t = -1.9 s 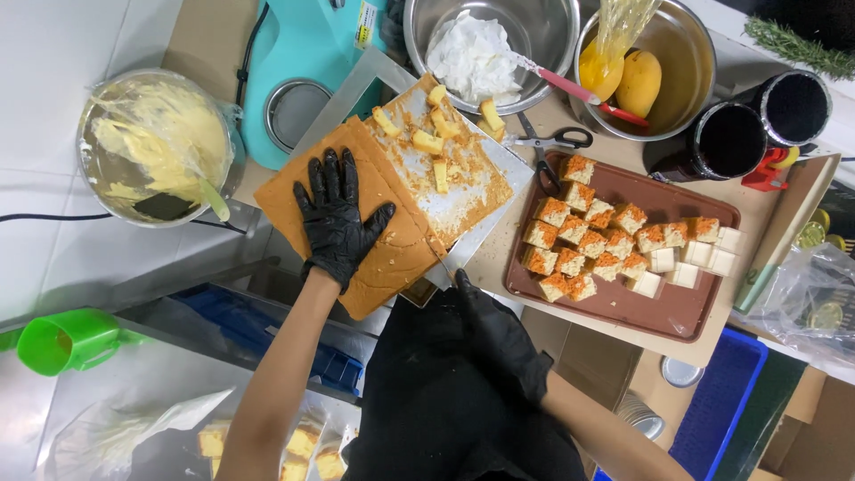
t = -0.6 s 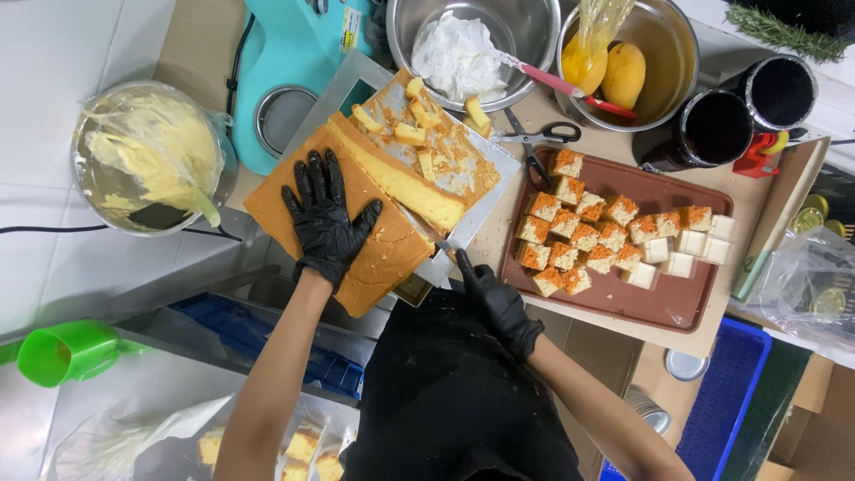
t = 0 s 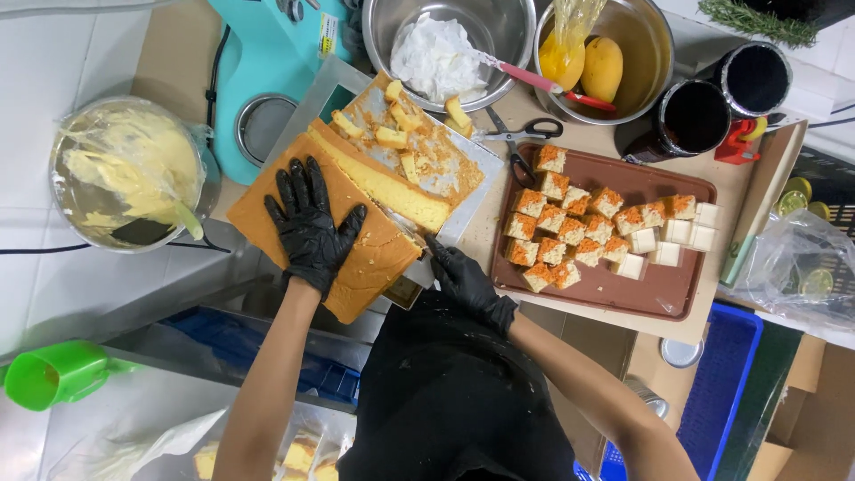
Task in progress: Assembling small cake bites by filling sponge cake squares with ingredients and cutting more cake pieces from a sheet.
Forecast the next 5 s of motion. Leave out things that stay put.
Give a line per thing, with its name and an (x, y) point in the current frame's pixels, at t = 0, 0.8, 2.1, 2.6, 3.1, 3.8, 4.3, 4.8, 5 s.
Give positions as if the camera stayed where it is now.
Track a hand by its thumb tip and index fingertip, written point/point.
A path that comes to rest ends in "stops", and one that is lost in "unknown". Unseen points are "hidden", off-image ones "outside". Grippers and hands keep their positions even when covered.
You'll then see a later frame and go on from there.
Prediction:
long serrated knife: (413, 230) (390, 204) (467, 222) (501, 240) (484, 235) (373, 243) (384, 231) (383, 235) (377, 255)
long sponge cake strip: (383, 180) (384, 167) (387, 168) (384, 179) (333, 137) (325, 233) (319, 240) (315, 246) (320, 238)
left hand: (365, 208)/(316, 163) (365, 210)/(316, 166) (397, 205)/(423, 173) (393, 199)/(410, 180) (301, 177)/(300, 118) (368, 224)/(337, 179) (369, 209)/(341, 184) (382, 215)/(327, 166) (361, 233)/(326, 199)
right hand: (432, 273)/(426, 241) (417, 250)/(414, 211) (476, 268)/(484, 244) (510, 290)/(524, 269) (512, 300)/(514, 263) (420, 270)/(414, 238) (421, 265)/(411, 229) (426, 289)/(428, 253) (427, 293)/(420, 257)

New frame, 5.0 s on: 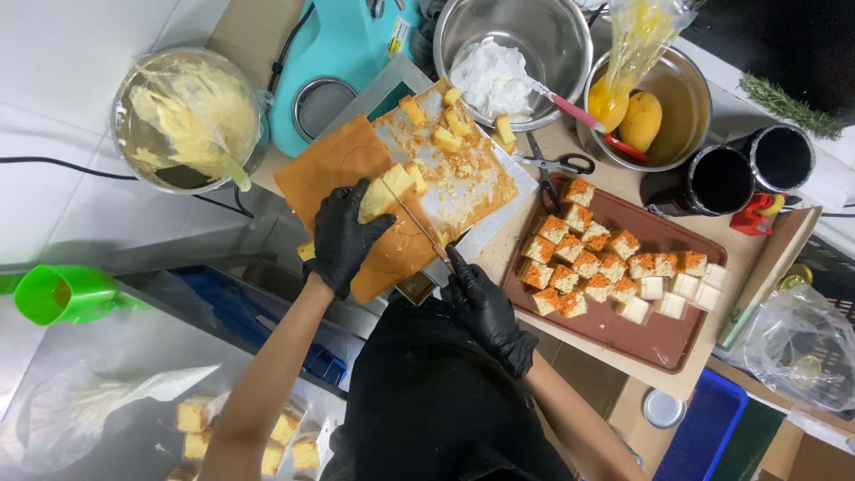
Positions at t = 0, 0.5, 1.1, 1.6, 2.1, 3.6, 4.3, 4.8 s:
long serrated knife: (422, 230) (423, 234) (418, 228) (444, 199) (457, 271) stops
long sponge cake strip: (355, 214) (351, 219) (353, 218) (343, 254) stops
cut sponge cake square: hidden (404, 184) (404, 184) (410, 191) (341, 335) outside outside outside
cut sponge cake square: hidden hidden (380, 199) (399, 201) (414, 202) outside hidden hidden
left hand: (393, 219)/(367, 180) (401, 214)/(376, 184) (394, 205)/(373, 180) (408, 207)/(400, 181) (368, 346)/(328, 329) outside outside outside
right hand: (448, 286)/(448, 250) (437, 297)/(446, 247) (448, 290)/(449, 254) (454, 253)/(449, 215) (420, 221)/(402, 182) outside outside outside

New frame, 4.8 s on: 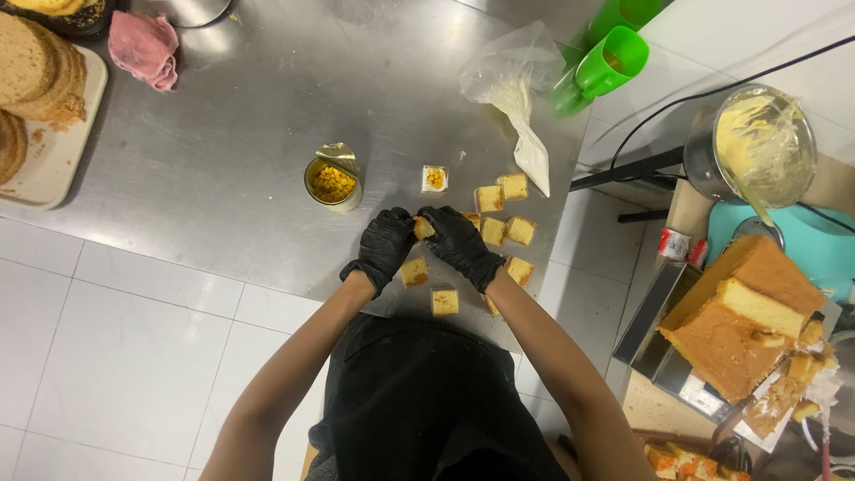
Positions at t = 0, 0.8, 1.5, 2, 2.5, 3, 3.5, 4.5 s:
cut sponge cake square: (422, 228) (426, 225) (426, 225) (426, 225) (426, 225) (425, 213) (424, 212) (428, 204)
sponge cake bite: (489, 198) (489, 198) (489, 198) (489, 198) (489, 198) (503, 183) stops
sponge cake bite: (472, 220) (472, 220) (472, 220) (472, 220) (473, 217) (473, 214) (450, 210) (450, 210)
sponge cake bite: (492, 306) (492, 306) (492, 306) (492, 306) (492, 306) (492, 306) (492, 306) (496, 283)
left hand: (412, 232)/(409, 226) (434, 215)/(434, 193) (441, 194)/(439, 160) (443, 175)/(436, 160) (440, 182)/(433, 168) (425, 230)/(423, 178) (423, 217)/(431, 187) (425, 216)/(435, 185)
right hand: (423, 238)/(421, 210) (436, 187)/(434, 155) (440, 182)/(442, 162) (444, 176)/(454, 160) (436, 194)/(450, 171) (470, 220)/(484, 183) (474, 208)/(484, 176) (497, 273)/(488, 252)

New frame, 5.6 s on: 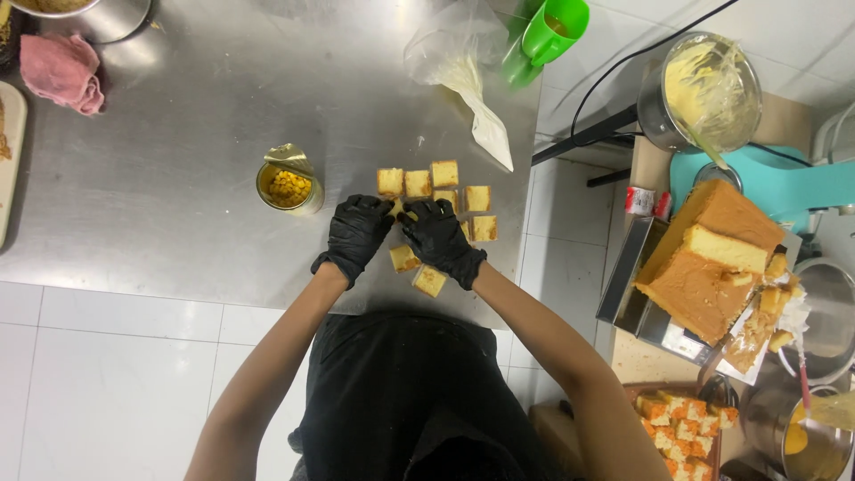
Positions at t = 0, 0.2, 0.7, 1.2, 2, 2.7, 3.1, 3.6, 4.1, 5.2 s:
cut sponge cake square: (394, 210) (396, 210) (389, 222) (385, 234) (381, 253) (381, 253) (381, 253) hidden hidden hidden
cut sponge cake square: (390, 182) (390, 182) (390, 182) (390, 182) (383, 209) (377, 229) (389, 239) (396, 208) (396, 208) hidden
sponge cake bite: (417, 183) (417, 183) (417, 183) (417, 183) (405, 208) (397, 225) (416, 215) stops
left hand: (394, 217)/(390, 204) (392, 226)/(391, 205) (394, 224)/(383, 208) (384, 235)/(369, 213) (379, 219)/(372, 201) (378, 229)/(373, 217) (377, 235)/(377, 225) (463, 228)/(468, 217) (469, 211)/(478, 203) (584, 401)/(586, 408)
right hand: (402, 231)/(393, 211) (401, 229)/(394, 212) (397, 239)/(386, 205) (395, 244)/(383, 217) (378, 214)/(382, 208) (413, 226)/(411, 217) (560, 361)/(563, 350) (522, 388)/(527, 372) (514, 420)/(525, 404) outside

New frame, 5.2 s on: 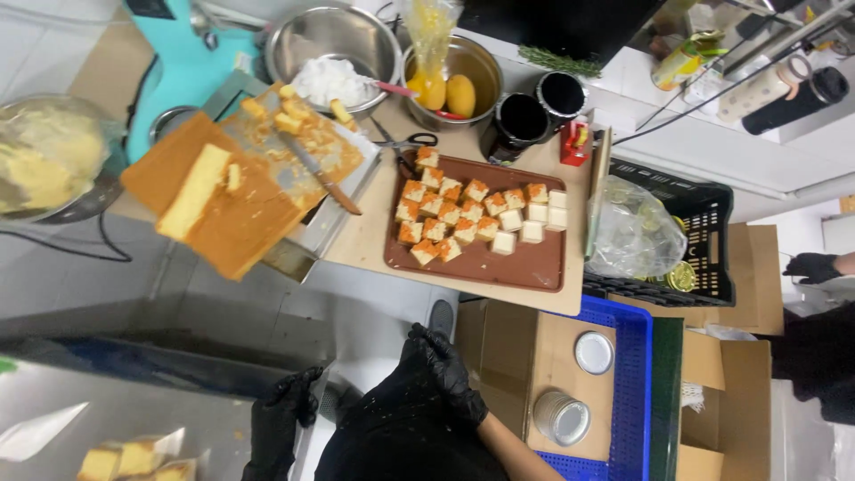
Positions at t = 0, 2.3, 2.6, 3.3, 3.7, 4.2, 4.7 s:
cream cutting board: hidden hidden hidden (366, 250) (356, 237) (352, 233) (323, 247)
sponge cake bite: (132, 463) (132, 463) (132, 463) outside outside stops
sponge cake bite: (152, 466) (152, 466) (152, 466) outside outside stops
left hand: (302, 381)/(318, 371) (264, 417)/(230, 407) (234, 414)/(206, 401) (191, 472)/(151, 476) (251, 439)/(241, 438) (267, 380)/(223, 392) (303, 399)/(287, 386)

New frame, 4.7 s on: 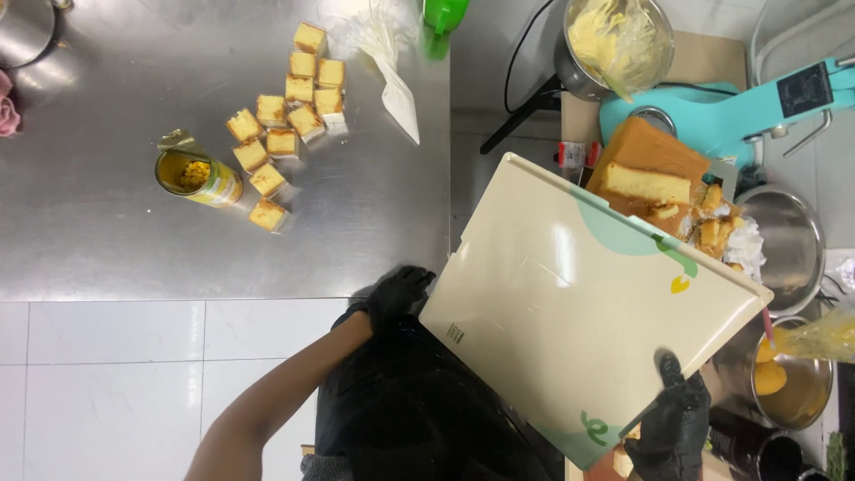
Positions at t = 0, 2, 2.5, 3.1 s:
cream cutting board: (588, 305) (452, 292) (361, 293) (390, 261)
left hand: (421, 294)/(431, 277) (208, 458)/(201, 427) (296, 349)/(305, 332) (380, 331)/(416, 308)

